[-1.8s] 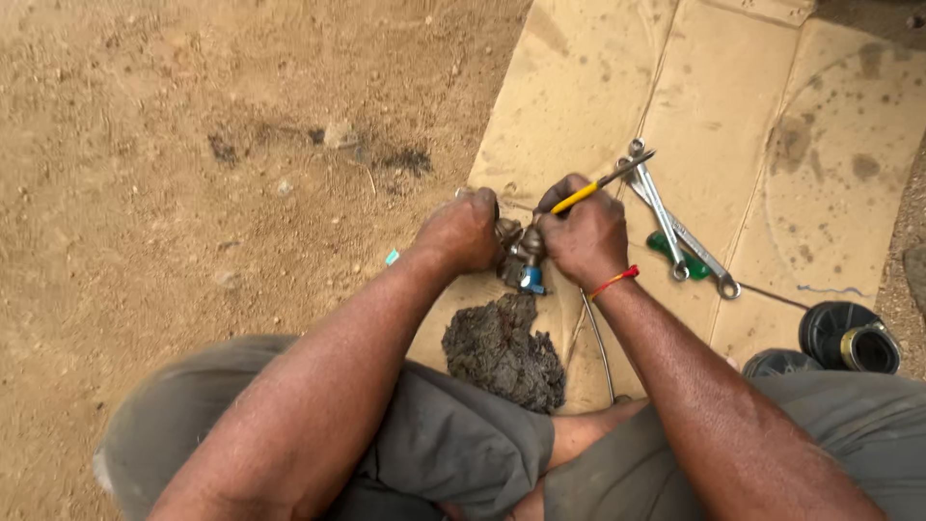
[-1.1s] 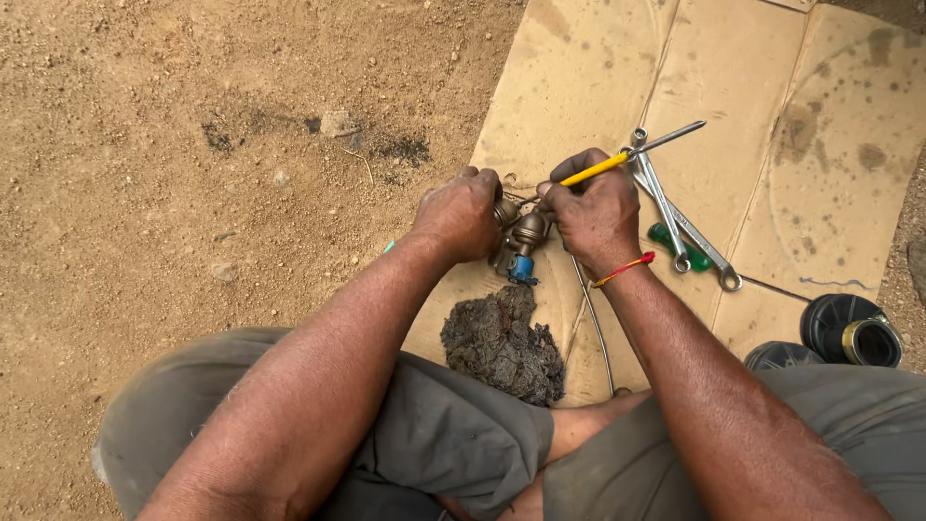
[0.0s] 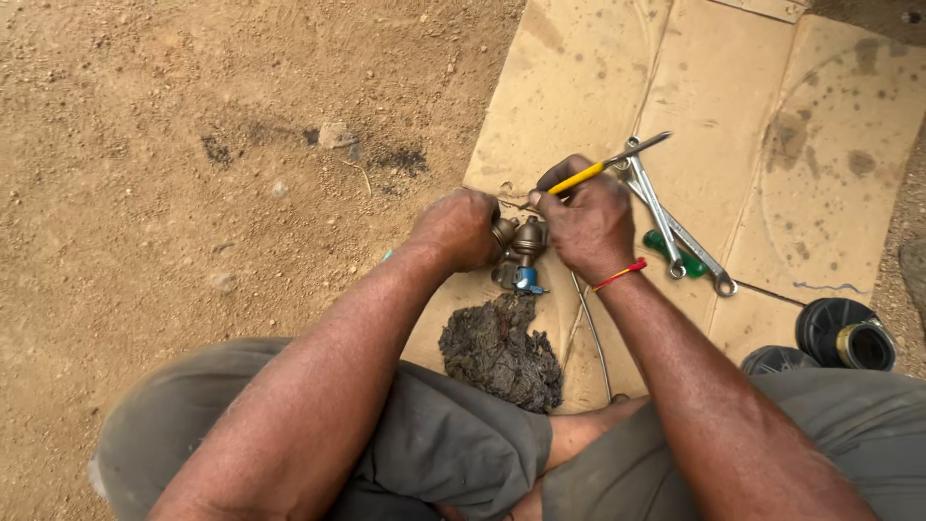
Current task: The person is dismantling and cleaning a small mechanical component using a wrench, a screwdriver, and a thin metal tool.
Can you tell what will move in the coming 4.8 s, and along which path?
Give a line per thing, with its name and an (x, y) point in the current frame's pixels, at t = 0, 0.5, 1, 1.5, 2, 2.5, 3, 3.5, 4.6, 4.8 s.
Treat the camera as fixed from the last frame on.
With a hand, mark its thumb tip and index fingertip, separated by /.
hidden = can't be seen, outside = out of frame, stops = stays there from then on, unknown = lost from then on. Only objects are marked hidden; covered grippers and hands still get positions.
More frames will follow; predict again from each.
yellow-handled screwdriver: (582, 177) (564, 190) (553, 193) (567, 188) (573, 184) (564, 185) (563, 190) (567, 191) (569, 181) (565, 187)
left hand: (509, 228)/(489, 221) (507, 229)/(480, 242) (503, 230)/(478, 243) (502, 229)/(476, 249) (504, 227)/(482, 231) stops
right hand: (536, 195)/(547, 193) (522, 204)/(529, 205) stops

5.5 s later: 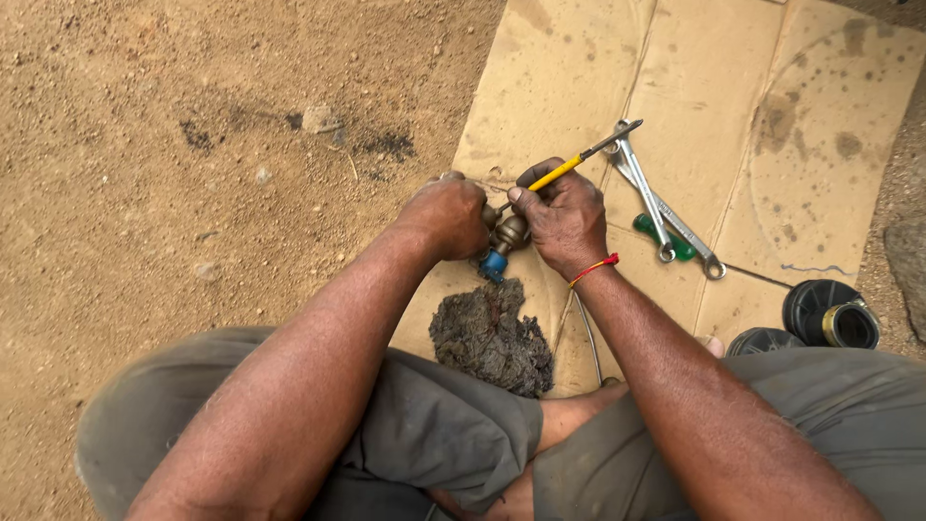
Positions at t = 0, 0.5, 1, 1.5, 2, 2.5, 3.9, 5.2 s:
yellow-handled screwdriver: (560, 171) (562, 176) (547, 191) (563, 182) (542, 213) (561, 207) (548, 215) (559, 195)
bright blue and bronze mechanical component: (501, 247) (501, 247) (501, 247) (501, 247) (501, 247) (501, 247) (491, 255) (556, 196)
left hand: (483, 232)/(469, 226) (484, 230)/(469, 226) (485, 224)/(466, 223) (485, 221)/(466, 225) (487, 222)/(466, 224) (486, 219)/(465, 222) (471, 227)/(452, 188) (472, 229)/(467, 205)
right hand: (512, 192)/(522, 193) (512, 194)/(514, 192) (509, 204)/(512, 201) (515, 196)/(519, 194) (506, 216)/(502, 210) (514, 214)/(519, 212) (515, 217)/(513, 212) (548, 204)/(575, 161)

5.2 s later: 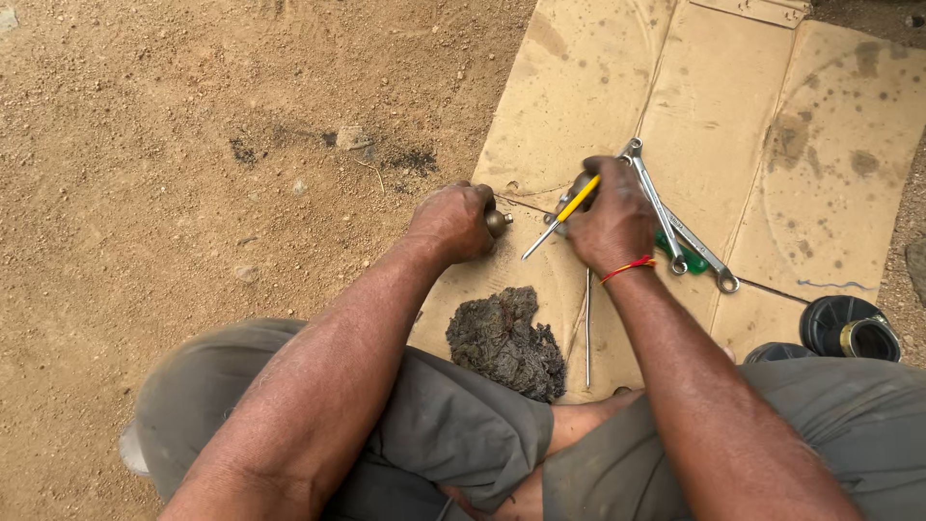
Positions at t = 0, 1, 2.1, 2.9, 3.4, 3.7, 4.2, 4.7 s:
yellow-handled screwdriver: (574, 203) (576, 240) (559, 249) (580, 233) (575, 241) stops
bright blue and bronze mechanical component: (570, 203) (551, 154) stops
left hand: (490, 234)/(486, 211) (499, 231)/(479, 214) (496, 228)/(481, 221) (499, 213)/(489, 199) (502, 221)/(497, 220) (503, 227)/(495, 221) stops
right hand: (563, 212)/(590, 170) (532, 235)/(535, 232) (519, 236)/(521, 229) (534, 228)/(538, 224) (530, 228)/(535, 223) (528, 233)/(532, 228) stops

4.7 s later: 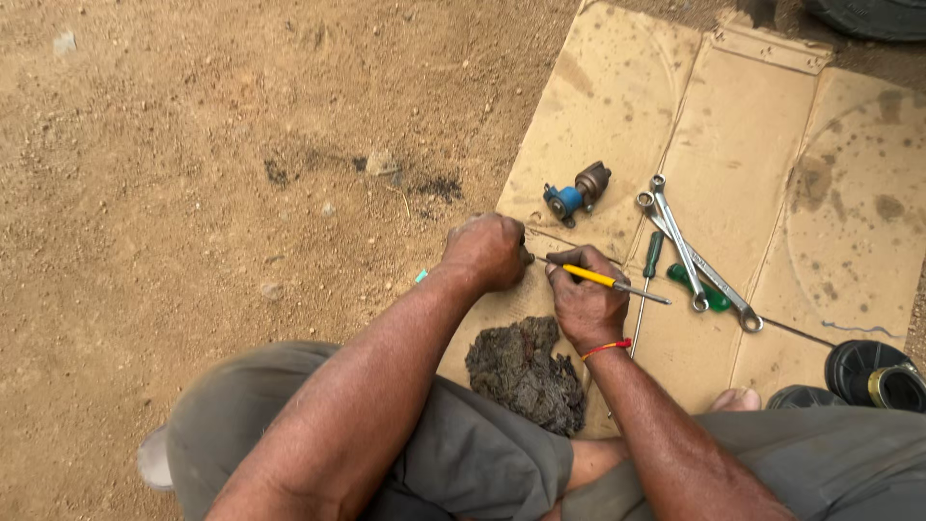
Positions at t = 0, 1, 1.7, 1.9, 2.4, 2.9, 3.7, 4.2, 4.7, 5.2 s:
yellow-handled screwdriver: (595, 278) (580, 278) (576, 296) (584, 292) (560, 304) (565, 288) (561, 283) stops
dark blue and brass mechanical component: (525, 258) (525, 261) (523, 258) (520, 254) (519, 254) (515, 248) stops
left hand: (527, 263)/(510, 251) (523, 257)/(518, 246) (522, 257)/(511, 248) (525, 254)/(515, 246) (521, 251)/(510, 243) (510, 254)/(509, 231) (506, 262)/(503, 232) (520, 250)/(513, 233) stops
right hand: (549, 268)/(551, 263) (546, 265)/(550, 261) (543, 276)/(545, 272) (544, 275)/(547, 272) (532, 284)/(533, 279) (535, 274)/(543, 272) (532, 271)/(541, 267) stops

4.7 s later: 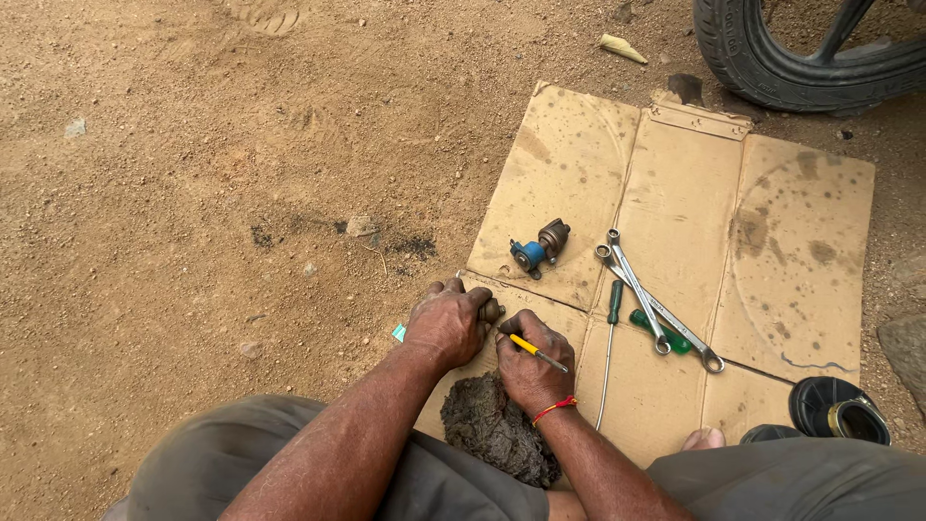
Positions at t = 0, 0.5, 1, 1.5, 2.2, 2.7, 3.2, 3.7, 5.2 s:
yellow-handled screwdriver: (528, 347) (527, 344) (577, 327) (569, 316) (581, 319) (557, 342) (577, 324) (590, 319) (566, 326)
left hand: (491, 316)/(486, 302) (493, 314)/(486, 299) (495, 318)/(492, 287) (492, 337)/(484, 291) (493, 341)/(488, 299) (499, 330)/(483, 293) stops
right hand: (498, 335)/(510, 334) (498, 333)/(507, 334) (530, 317)/(536, 314) (519, 308)/(522, 304) (523, 308)/(528, 307) (509, 337)/(512, 339) (520, 313)/(525, 310) (531, 304)/(537, 302) (515, 310)/(520, 312)

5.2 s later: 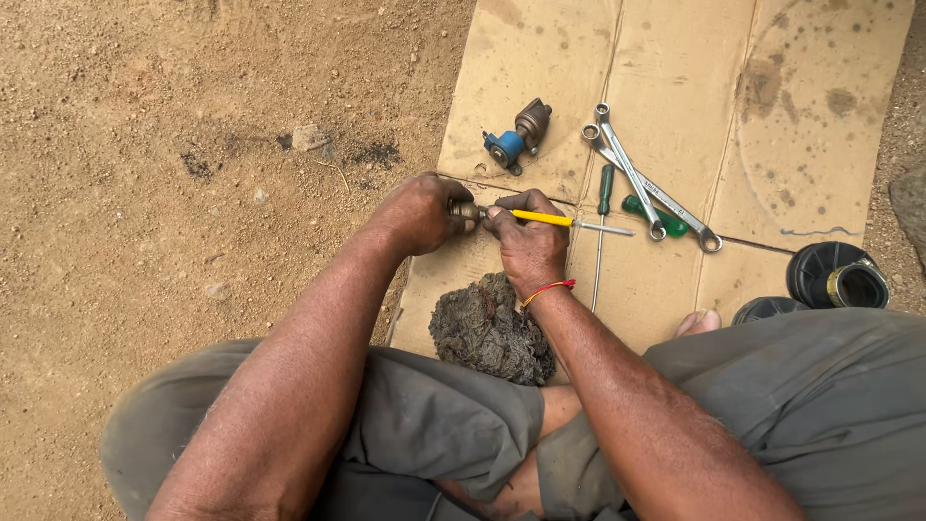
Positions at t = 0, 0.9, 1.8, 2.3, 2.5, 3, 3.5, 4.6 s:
yellow-handled screwdriver: (547, 219) (527, 233) (558, 219) (565, 214) (545, 216) (556, 216) stops
left hand: (475, 228)/(469, 203) (477, 221)/(470, 201) (475, 229)/(459, 204) (482, 219)/(451, 205) (480, 203)/(453, 205) (440, 186)/(450, 196) (456, 189)/(457, 203) (443, 189)/(446, 206)
right hand: (492, 210)/(496, 210) (481, 229)/(488, 230) (501, 209)/(505, 208) (509, 204)/(515, 200) (499, 219)/(505, 214) (496, 218)/(502, 215) (486, 219)/(487, 217) (497, 208)/(500, 208)

